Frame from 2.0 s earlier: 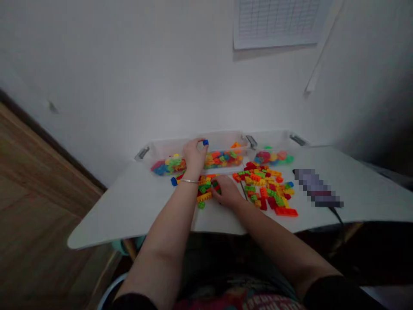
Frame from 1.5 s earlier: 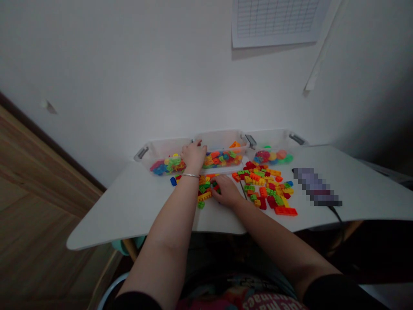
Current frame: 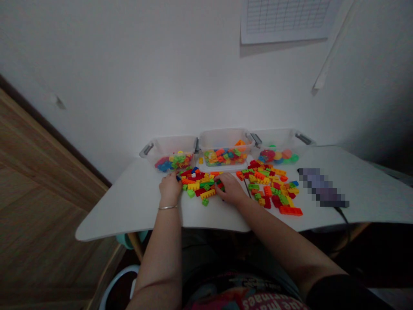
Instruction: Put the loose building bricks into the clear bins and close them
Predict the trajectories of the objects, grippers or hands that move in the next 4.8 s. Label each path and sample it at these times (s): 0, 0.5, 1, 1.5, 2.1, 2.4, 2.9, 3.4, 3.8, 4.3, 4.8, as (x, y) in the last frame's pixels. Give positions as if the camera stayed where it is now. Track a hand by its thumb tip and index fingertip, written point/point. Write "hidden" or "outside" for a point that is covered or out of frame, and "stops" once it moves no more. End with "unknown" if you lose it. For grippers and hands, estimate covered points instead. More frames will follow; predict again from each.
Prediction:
long blue brick: (178, 178) (203, 175) (213, 179) (221, 175) (234, 142) (233, 142) (220, 154) stops
left hand: (179, 181)/(178, 173) (207, 177)/(204, 168) (216, 181)/(213, 173) (207, 181)/(202, 173) (202, 179)/(204, 176) (189, 175)/(191, 171) (189, 178)/(190, 175) unknown
right hand: (216, 187)/(214, 182) (215, 188)/(213, 180) (217, 184)/(214, 180) (222, 178)/(221, 174) (235, 146)/(239, 142) (232, 143)/(233, 142) (233, 158)/(232, 151) (223, 185)/(219, 179) (224, 182)/(220, 179) (224, 182)/(220, 179) (223, 185)/(219, 178)

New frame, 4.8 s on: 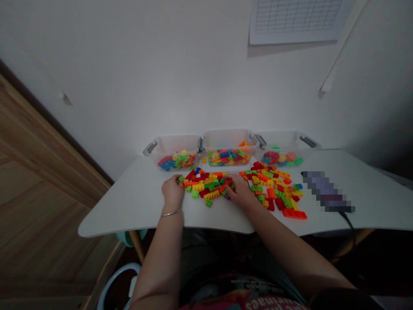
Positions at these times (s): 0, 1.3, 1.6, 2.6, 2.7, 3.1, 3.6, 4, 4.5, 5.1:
small green toy piece: (181, 179) (185, 150) hidden hidden hidden hidden hidden hidden hidden hidden
light green brick: (208, 203) (208, 203) (208, 203) hidden hidden hidden (225, 184) (229, 181) (248, 146) (248, 142)
left hand: (181, 181)/(181, 177) (188, 148)/(186, 149) (189, 148)/(187, 144) (211, 191)/(209, 183) (211, 191)/(209, 183) (213, 187)/(212, 182) (220, 186)/(220, 182) (217, 188)/(217, 181) stops
right hand: (227, 186)/(223, 178) (226, 186)/(222, 179) (226, 186)/(222, 179) (226, 187)/(222, 180) (226, 187)/(221, 180) (225, 188)/(221, 180) (225, 187)/(220, 181) (226, 185)/(223, 179) (245, 150)/(247, 146) (246, 143)/(247, 140)

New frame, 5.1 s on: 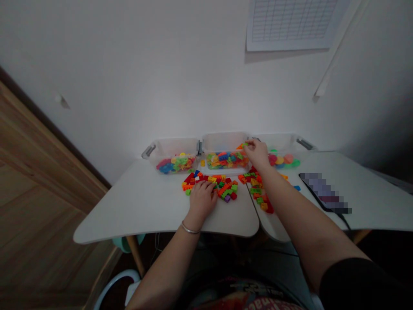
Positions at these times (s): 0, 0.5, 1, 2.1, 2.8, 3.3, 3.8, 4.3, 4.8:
light green brick: hidden hidden hidden (246, 169) (245, 146) hidden hidden hidden hidden
left hand: (215, 191)/(216, 185) (215, 191)/(216, 185) (215, 192)/(216, 185) (215, 191)/(216, 185) (215, 192)/(216, 186) (215, 191)/(216, 186) (215, 191)/(216, 186) (216, 191)/(218, 184) (227, 199)/(229, 192)
right hand: (245, 146)/(245, 143) (242, 156)/(242, 151) (237, 189)/(236, 184) (246, 170)/(250, 169) (246, 147)/(246, 145) (245, 149)/(242, 147) (230, 197)/(226, 191) (234, 195)/(230, 190) (232, 194)/(232, 190)

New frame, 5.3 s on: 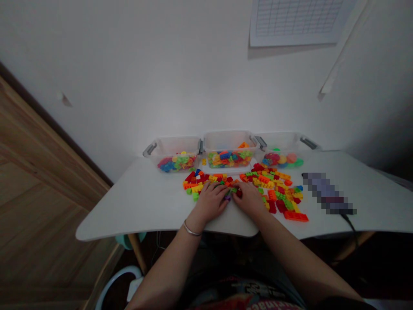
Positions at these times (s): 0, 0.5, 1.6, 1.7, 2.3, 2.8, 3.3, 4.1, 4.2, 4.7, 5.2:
light green brick: (234, 190) (235, 191) (249, 139) (248, 135) hidden hidden hidden hidden hidden hidden hidden
small orange brick: hidden hidden hidden hidden hidden hidden hidden hidden hidden (249, 163) (241, 144)
left hand: (228, 200)/(231, 189) (228, 201)/(233, 191) (229, 202)/(229, 200) (229, 203)/(230, 200) (227, 202)/(232, 193) (227, 201)/(231, 191) stops
right hand: (235, 192)/(233, 187) (235, 193)/(233, 189) (249, 143)/(251, 139) (247, 138)/(249, 136) (236, 142)/(234, 143) (233, 172)/(231, 167) (235, 184)/(235, 180) (236, 184)/(233, 179) (235, 182)/(234, 177) (247, 163)/(252, 162) (241, 141)/(240, 139)

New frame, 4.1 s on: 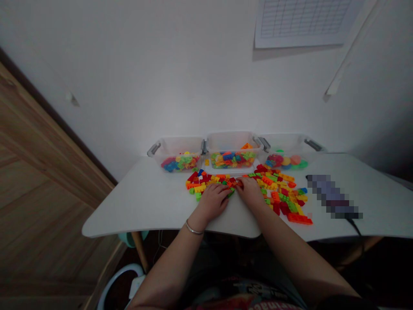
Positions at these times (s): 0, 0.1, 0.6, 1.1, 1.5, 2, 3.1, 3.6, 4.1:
small orange brick: hidden hidden (252, 164) (245, 145) hidden hidden hidden hidden hidden
square red brick: (243, 194) (243, 194) (243, 194) (243, 194) (243, 194) (243, 194) (250, 191) (245, 191) (261, 145)
right hand: (239, 184)/(236, 180) (238, 183)/(237, 178) (250, 164)/(256, 163) (245, 142)/(244, 140) (248, 139)/(245, 137) (248, 180)/(245, 177) (248, 191)/(245, 184) (243, 193)/(243, 191) (257, 150)/(261, 146)

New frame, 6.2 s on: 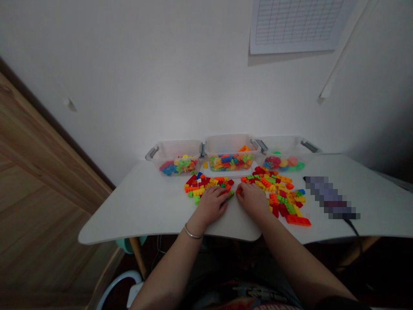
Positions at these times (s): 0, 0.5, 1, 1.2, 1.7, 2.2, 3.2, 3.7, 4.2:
small orange brick: (239, 188) (242, 186) (252, 149) (249, 140) (242, 149) hidden hidden hidden hidden
small red brick: (231, 183) (231, 183) (231, 183) (231, 183) (231, 183) (231, 183) (236, 185) (240, 170) (253, 137)
right hand: (240, 192)/(240, 191) (240, 187)/(239, 181) (249, 151)/(250, 147) (247, 141)/(249, 138) (243, 147)/(244, 147) (241, 152)/(239, 150) (238, 187)/(234, 184) (241, 173)/(239, 168) (252, 141)/(256, 137)

